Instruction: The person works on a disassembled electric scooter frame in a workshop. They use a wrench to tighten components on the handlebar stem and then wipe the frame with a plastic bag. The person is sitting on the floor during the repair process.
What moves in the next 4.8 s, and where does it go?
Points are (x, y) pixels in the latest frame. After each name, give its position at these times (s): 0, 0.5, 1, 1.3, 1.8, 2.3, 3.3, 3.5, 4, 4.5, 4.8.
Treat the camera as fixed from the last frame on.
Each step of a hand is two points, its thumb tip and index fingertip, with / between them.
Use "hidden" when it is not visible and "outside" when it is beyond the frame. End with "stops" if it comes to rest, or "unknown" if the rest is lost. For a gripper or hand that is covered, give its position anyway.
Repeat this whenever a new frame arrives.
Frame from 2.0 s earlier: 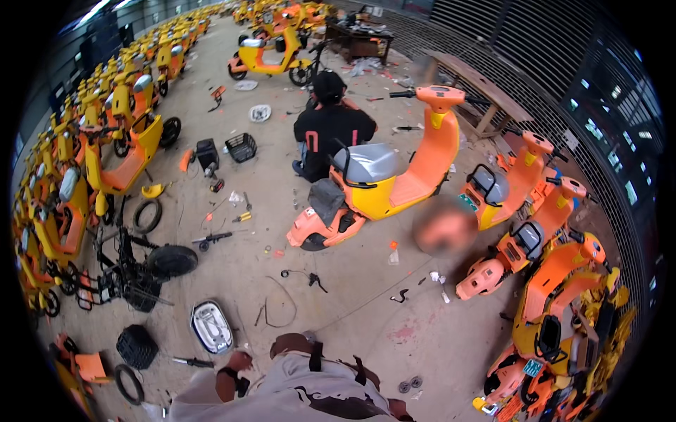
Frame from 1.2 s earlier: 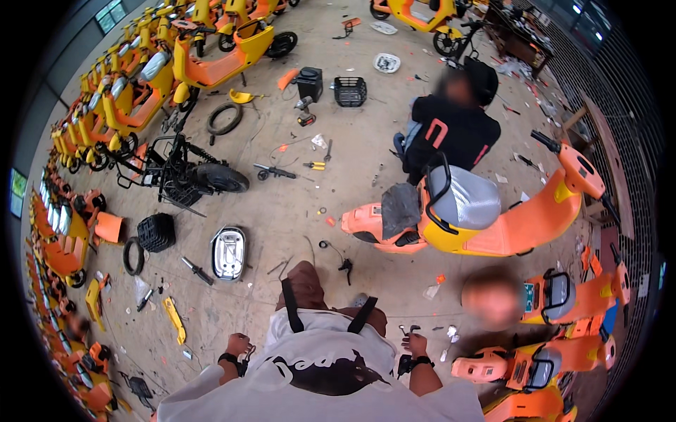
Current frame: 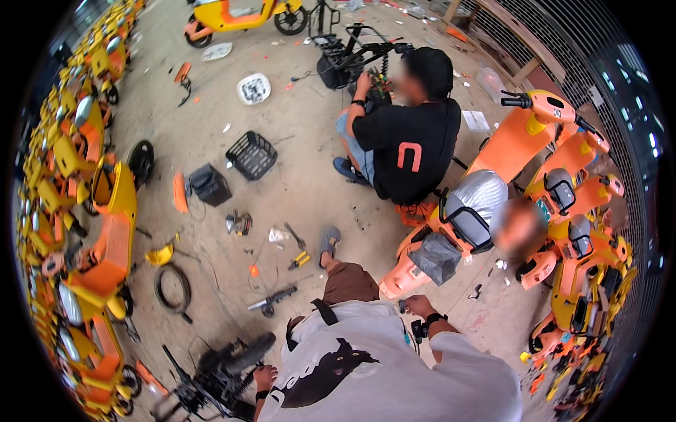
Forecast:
left hand: (269, 364)/(270, 364) (236, 237)/(239, 241) (233, 166)/(235, 171) (236, 139)/(237, 144) (234, 150)/(234, 155) (262, 135)/(259, 134) (217, 133)/(216, 138) (220, 115)/(221, 119) (237, 50)/(237, 53) (234, 34)/(234, 36) (255, 10)/(254, 13)
right hand: (405, 299)/(403, 302) (408, 237)/(405, 241) (369, 241)/(367, 248) (379, 214)/(375, 221) (350, 237)/(347, 241) (329, 267)/(324, 267) (347, 160)/(354, 175) (338, 141)/(344, 155) (369, 79)/(369, 87) (305, 49)/(307, 50) (297, 24)/(294, 25)

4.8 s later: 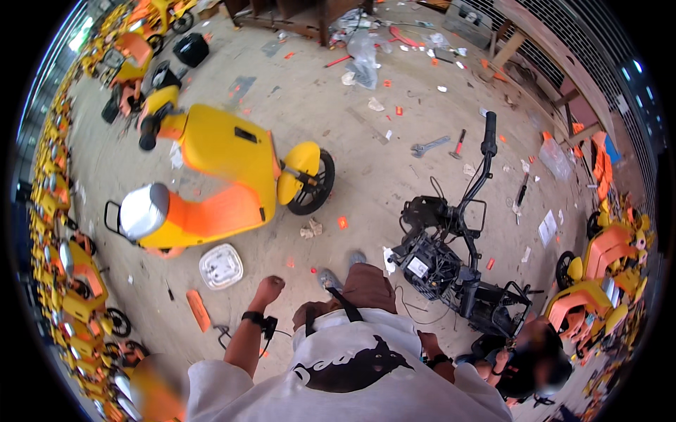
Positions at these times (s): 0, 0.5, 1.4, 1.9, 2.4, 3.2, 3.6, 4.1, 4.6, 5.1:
large silver adjustable wrench: (431, 146) (431, 146) (431, 146) (431, 146) (431, 146) (428, 143) (432, 141) (417, 137) (441, 95) (526, 72)
left hand: (284, 282)/(283, 282) (351, 167)/(350, 171) (360, 69)/(356, 72) (371, 50)/(368, 52) (435, 38)/(432, 39) (457, 30)/(456, 30) (470, 39)/(468, 39) (483, 46)/(478, 45) (497, 55)/(491, 54) (523, 105)/(521, 106)
right hand: (415, 330)/(417, 340) (363, 314)/(360, 313) (356, 202)/(345, 210) (407, 147)/(399, 151) (482, 116)/(476, 115) (435, 145)/(433, 138) (437, 143)/(434, 142) (415, 121)/(411, 121) (432, 78)/(425, 82) (505, 44)/(494, 43)

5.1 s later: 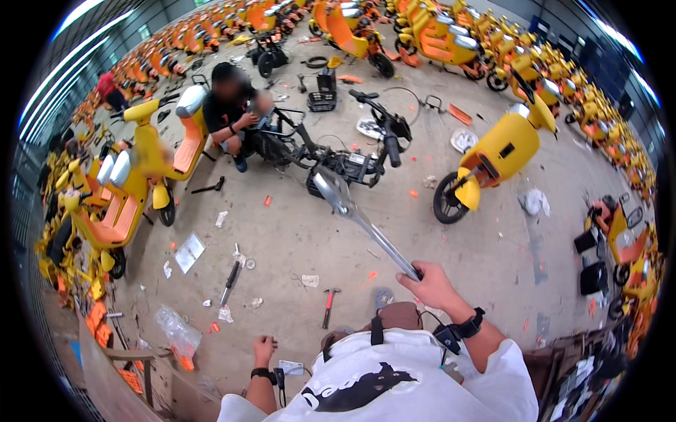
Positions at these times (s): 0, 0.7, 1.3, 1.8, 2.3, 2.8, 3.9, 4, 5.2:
large silver adjustable wrench: (367, 224) (442, 274) (475, 296) (474, 182) (452, 144) (450, 132) (358, 21) (361, 17) (379, 67)
left hand: (269, 341)/(271, 341) (323, 310)/(323, 313) (372, 251)/(371, 255) (380, 223)/(382, 225) (417, 228)/(419, 230) (434, 171)/(433, 175) (381, 21)/(378, 23) (385, 18)/(381, 19) (365, 94)/(368, 97)
right hand: (398, 278)/(410, 283) (462, 327)/(463, 329) (481, 304)/(483, 307) (485, 184)/(488, 190) (465, 140)/(469, 142) (459, 129)/(461, 131) (380, 27)/(376, 29) (383, 23)/(379, 24) (386, 61)/(389, 61)

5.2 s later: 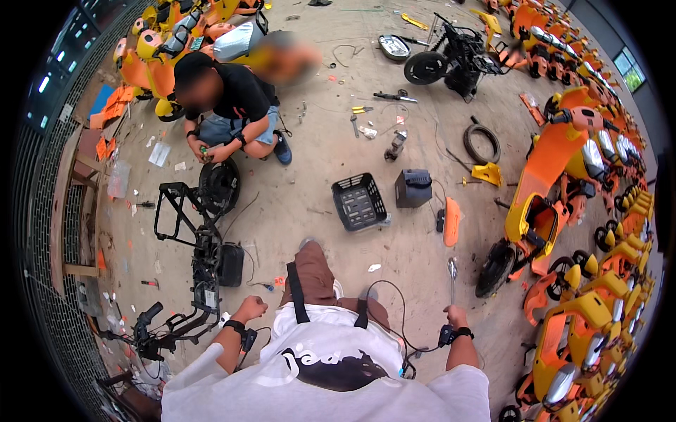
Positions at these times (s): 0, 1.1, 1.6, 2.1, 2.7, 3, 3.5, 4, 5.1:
large silver adjustable wrench: (452, 284) (415, 156) outside outside (407, 36) (429, 52) (414, 31) (401, 15) hidden
left hand: (265, 306)/(263, 310) (274, 176)/(275, 183) outside outside (316, 22)/(314, 25) (328, 11)/(327, 15) outside outside outside
right hand: (445, 310)/(446, 315) (415, 167)/(422, 176) (358, 1)/(359, 4) (319, 7)/(320, 9) (406, 38)/(410, 44) (419, 52)/(419, 55) (378, 18)/(376, 18) (395, 12)/(394, 12) (400, 5)/(398, 5)

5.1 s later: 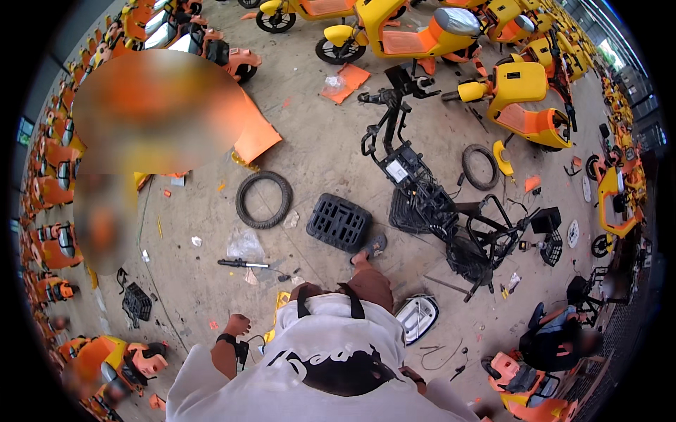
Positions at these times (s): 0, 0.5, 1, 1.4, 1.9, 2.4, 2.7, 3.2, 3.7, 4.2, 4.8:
large silver adjustable wrench: hidden (421, 279) (400, 280) (382, 280) (387, 235) (362, 219) (376, 209) (359, 208) (374, 192) (377, 163) (374, 150)
black plastic basket crate: (339, 222) (339, 222) (339, 222) (339, 222) (339, 222) (323, 223) (335, 226) hidden hidden hidden hidden
left hand: (248, 319)/(250, 322) (305, 198)/(303, 199) (308, 128)/(308, 130) (273, 140)/(272, 143) (336, 180)/(337, 182) (319, 224)/(321, 217) (342, 221)/(338, 224) (363, 204)/(358, 210) (373, 198)/(373, 202) (372, 165)/(374, 176) (371, 135)/(379, 150)
right hand: (398, 366)/(396, 369) (410, 302)/(410, 310) (372, 298)/(370, 306) (365, 297)/(363, 303) (374, 242)/(369, 250) (347, 226)/(342, 231) (360, 208)/(359, 213) (338, 216)/(340, 221) (342, 214)/(343, 219) (346, 190)/(354, 195) (352, 172)/(352, 179)

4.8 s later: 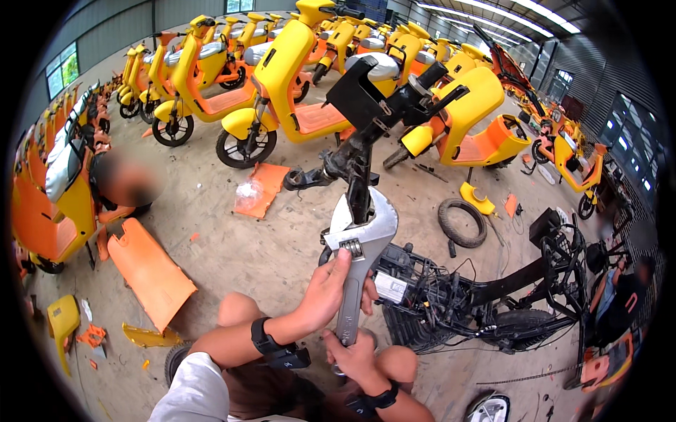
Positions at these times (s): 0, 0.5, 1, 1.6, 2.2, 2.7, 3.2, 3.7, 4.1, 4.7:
large silver adjustable wrench: (355, 276) (360, 275) (368, 248) (371, 263) (385, 324) (374, 327) (398, 321) (417, 216) (386, 201) (313, 161)
left hand: (342, 248)/(368, 273) (366, 279)/(368, 293) (383, 254)/(389, 243) (272, 251)/(284, 241) (277, 183)/(291, 183) (309, 192)/(294, 176) (312, 184)/(298, 170) (313, 184)/(299, 170) (313, 185)/(299, 171) (313, 187)/(304, 176)
right hand: (324, 332)/(331, 343) (318, 332)/(321, 338) (316, 332)/(308, 319) (329, 341)/(325, 332) (364, 372)/(362, 366) (357, 380)/(358, 373) (376, 395)/(375, 385) (362, 310)/(359, 294) (320, 276)/(321, 257) (237, 197)/(240, 186)

